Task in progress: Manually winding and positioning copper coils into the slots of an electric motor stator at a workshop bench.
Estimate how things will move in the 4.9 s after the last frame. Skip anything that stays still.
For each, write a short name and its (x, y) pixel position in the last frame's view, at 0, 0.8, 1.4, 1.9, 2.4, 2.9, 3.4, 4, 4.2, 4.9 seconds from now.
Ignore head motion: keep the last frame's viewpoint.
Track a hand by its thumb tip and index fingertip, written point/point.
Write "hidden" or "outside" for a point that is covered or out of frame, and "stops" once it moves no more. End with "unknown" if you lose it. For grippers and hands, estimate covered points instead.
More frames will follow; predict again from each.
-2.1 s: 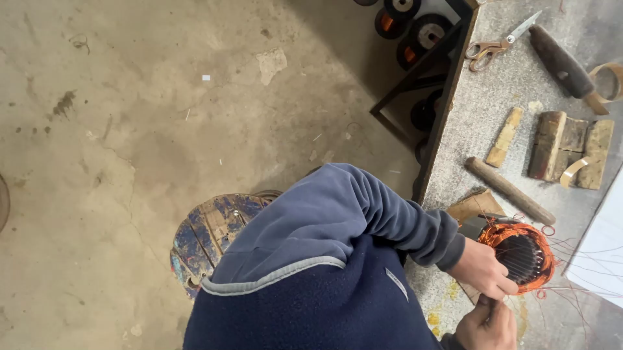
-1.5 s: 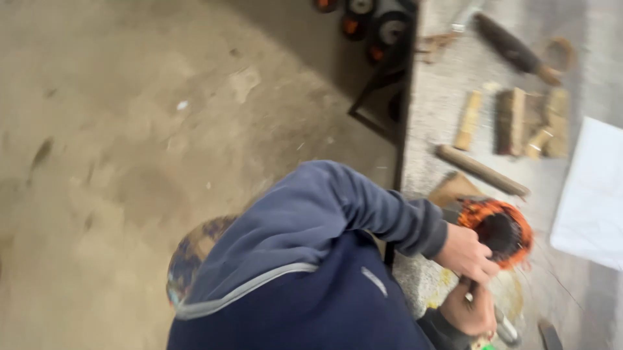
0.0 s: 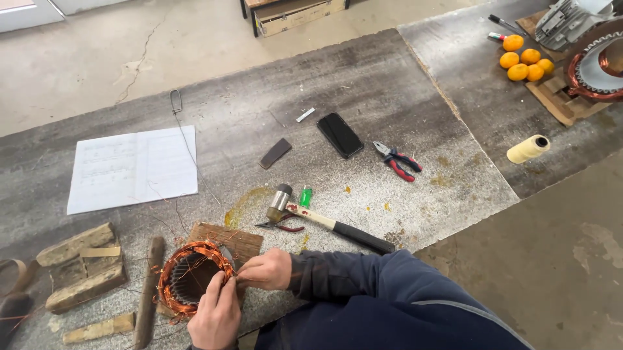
motor stator with copper windings: (197, 278) (194, 277) (185, 266) (184, 270) (185, 269) (182, 276) (185, 272) (183, 272) (188, 271) (187, 266)
left hand: (231, 285)/(232, 276) (225, 289)/(227, 278) (188, 335)/(184, 329) (210, 314)/(207, 310) (196, 308)/(200, 312) (188, 318)/(199, 320) (138, 319)/(152, 312) (145, 316)/(138, 313) (131, 302)/(138, 292) (137, 283)/(141, 280)
right hand: (244, 286)/(241, 277) (238, 282)/(234, 272) (228, 270)/(239, 276) (231, 269)/(232, 280) (233, 272)/(237, 281) (224, 253)/(228, 257) (206, 224)/(207, 232) (196, 220)/(198, 228) (174, 221)/(173, 230) (167, 226)/(176, 228)

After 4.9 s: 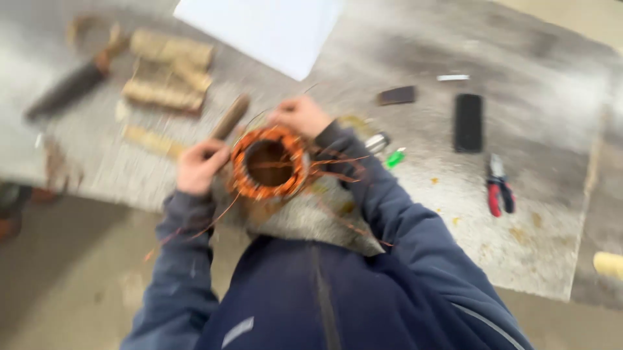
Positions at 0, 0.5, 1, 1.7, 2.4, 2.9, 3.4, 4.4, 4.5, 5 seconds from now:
left hand: (225, 153)/(228, 151) (238, 135)/(240, 138) (248, 130)/(250, 128) (253, 130)/(253, 132) (236, 156)/(238, 148) (234, 174)/(232, 158) (236, 179)/(232, 159) (231, 187)/(217, 159) (233, 188)/(221, 160) (268, 219)/(226, 183)
right hand: (272, 116)/(276, 121) (347, 182)/(344, 182) (333, 201)/(336, 200) (331, 201)/(333, 198) (324, 192)/(325, 190) (316, 197)/(321, 194) (315, 195)/(319, 191) (304, 189)/(305, 161) (301, 192)/(304, 162) (294, 196)/(302, 155)

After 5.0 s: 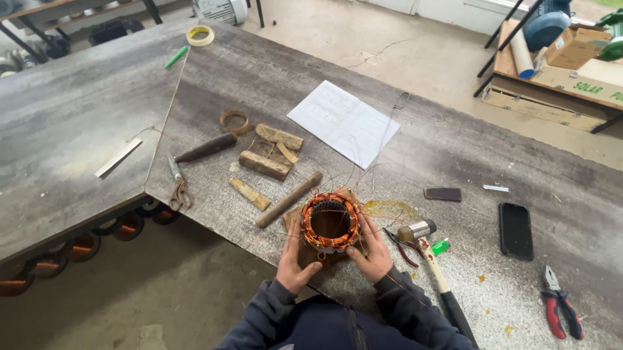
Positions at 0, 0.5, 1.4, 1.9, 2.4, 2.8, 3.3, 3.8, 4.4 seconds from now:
left hand: (321, 264)/(297, 222) (324, 260)/(293, 219) (317, 245)/(302, 192) (317, 250)/(308, 193) (307, 247)/(307, 193) (296, 221)/(307, 196) (306, 196)/(318, 191) (313, 192)/(325, 187) (314, 187)/(334, 185)
right hand: (348, 248)/(361, 214) (346, 251)/(362, 203) (332, 258)/(366, 210) (332, 253)/(366, 212) (334, 254)/(367, 206) (338, 259)/(360, 202) (341, 255)/(356, 203) (341, 257)/(364, 203) (361, 258)/(375, 212)

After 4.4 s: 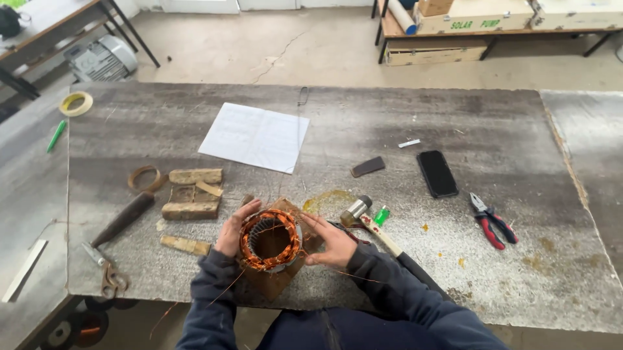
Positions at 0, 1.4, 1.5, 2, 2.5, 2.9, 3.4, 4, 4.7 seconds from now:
left hand: (234, 214)/(258, 202) (230, 227)/(239, 213) (235, 224)/(238, 211) (236, 218)/(236, 212) (241, 215)/(237, 211) (240, 213)/(240, 219) (231, 226)/(236, 224) (230, 231)/(232, 244) (259, 279)/(266, 279)
right hand: (305, 262)/(305, 212) (319, 250)/(307, 218) (318, 249)/(307, 217) (316, 245)/(307, 219) (315, 248)/(308, 224) (316, 242)/(309, 221) (311, 238)/(303, 219) (302, 227)/(303, 236) (301, 249)/(301, 258)

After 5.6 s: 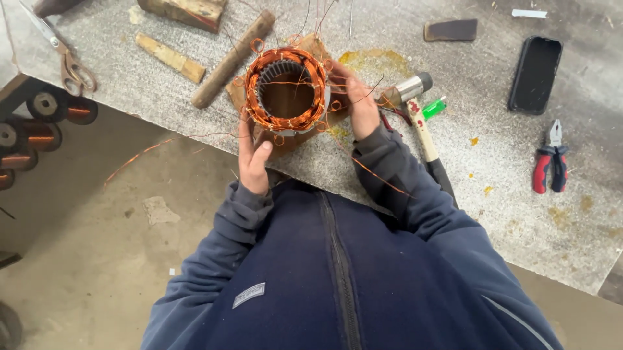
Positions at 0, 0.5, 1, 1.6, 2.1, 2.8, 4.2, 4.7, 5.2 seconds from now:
left hand: (267, 144)/(245, 107) (234, 89)/(246, 60) (245, 128)/(241, 107) (277, 135)/(268, 147) (142, 261)/(153, 248) (280, 170)/(246, 142) (264, 154)/(244, 138) (214, 144)/(207, 140) (109, 241)/(112, 229)
right hand: (352, 79)/(333, 64) (340, 134)/(332, 104) (338, 153)/(334, 137) (341, 123)/(343, 122) (543, 221)/(519, 201) (346, 116)/(345, 98) (302, 138)/(299, 118) (375, 138)/(382, 139) (473, 152)/(474, 146)

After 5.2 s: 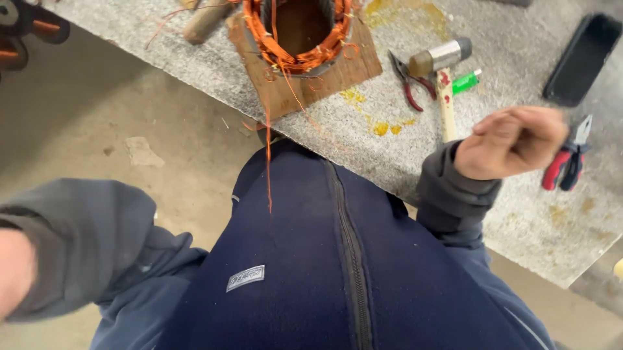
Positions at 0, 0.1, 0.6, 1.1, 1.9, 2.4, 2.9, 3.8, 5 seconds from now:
left hand: (68, 165)/(72, 152) (105, 161)/(107, 151) (283, 96)/(223, 12) (203, 64)/(206, 56) (195, 70)/(186, 15) (206, 83)/(206, 75) (184, 125)/(193, 121) (241, 55)/(235, 18) outside
right hand: (519, 120)/(520, 113) (490, 101)/(493, 103) (385, 75)/(389, 70) (409, 86)/(414, 81) (271, 114)/(281, 86) (256, 102)/(251, 93) (264, 168)/(257, 164) (360, 72)/(361, 62) (435, 19)/(423, 24)

